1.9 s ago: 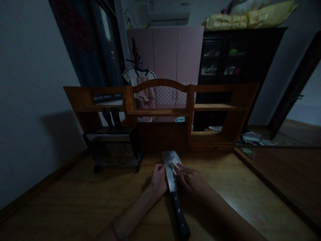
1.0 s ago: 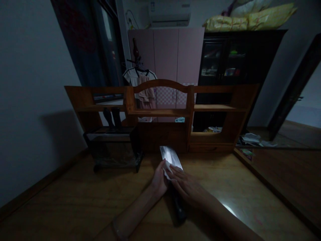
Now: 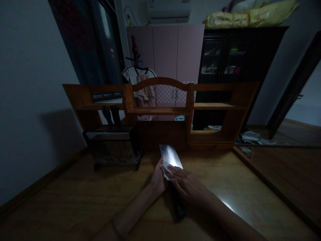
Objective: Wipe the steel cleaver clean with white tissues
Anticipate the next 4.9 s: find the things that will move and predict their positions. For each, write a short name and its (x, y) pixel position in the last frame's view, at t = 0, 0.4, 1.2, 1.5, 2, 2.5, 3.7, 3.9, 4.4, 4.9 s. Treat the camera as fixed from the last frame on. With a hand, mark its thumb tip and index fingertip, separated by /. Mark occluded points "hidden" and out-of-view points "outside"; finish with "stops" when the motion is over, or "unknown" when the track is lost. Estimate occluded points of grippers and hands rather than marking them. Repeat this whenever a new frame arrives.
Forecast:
crumpled white tissue: (166, 171) (186, 157) (181, 162) (188, 151) (186, 151) (183, 152) (179, 162) (185, 155) (172, 163) (171, 160)
left hand: (165, 158)/(174, 164) (166, 157)/(175, 156) (166, 156)/(177, 156) (165, 156)/(175, 156) (165, 156)/(174, 155) (165, 156)/(176, 155) (166, 156)/(177, 156) (166, 156)/(176, 155) (165, 156)/(176, 158) (166, 156)/(177, 158)
right hand: (174, 184)/(164, 172) (187, 165)/(183, 161) (185, 168)/(182, 170) (190, 162)/(186, 154) (189, 163)/(184, 154) (186, 164)/(180, 156) (183, 171)/(177, 163) (187, 166)/(182, 157) (178, 176)/(171, 166) (177, 173)/(171, 161)

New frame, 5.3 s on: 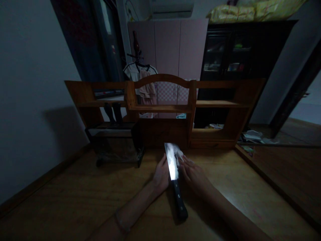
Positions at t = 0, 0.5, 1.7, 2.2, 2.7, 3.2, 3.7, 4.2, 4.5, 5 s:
steel cleaver with black handle: (174, 173) (174, 174) (175, 180) (174, 180) (173, 181) (175, 181) (175, 178) (176, 181) (174, 180) (177, 179)
crumpled white tissue: (180, 156) (176, 157) (178, 155) (177, 160) (175, 158) (181, 157) (168, 166) (186, 157) (172, 161) (186, 152)
left hand: (168, 154)/(180, 154) (169, 155)/(181, 155) (169, 156)/(177, 157) (168, 156)/(178, 157) (167, 156)/(178, 158) (168, 155)/(178, 156) (167, 156)/(177, 162) (168, 155)/(179, 156) (169, 156)/(180, 158) (170, 155)/(178, 155)
right hand: (182, 167)/(176, 158) (180, 169)/(175, 157) (183, 167)/(177, 156) (182, 170)/(176, 162) (181, 170)/(175, 160) (183, 167)/(178, 158) (174, 178)/(167, 165) (186, 163)/(183, 156) (178, 171)/(172, 160) (187, 161)/(185, 151)

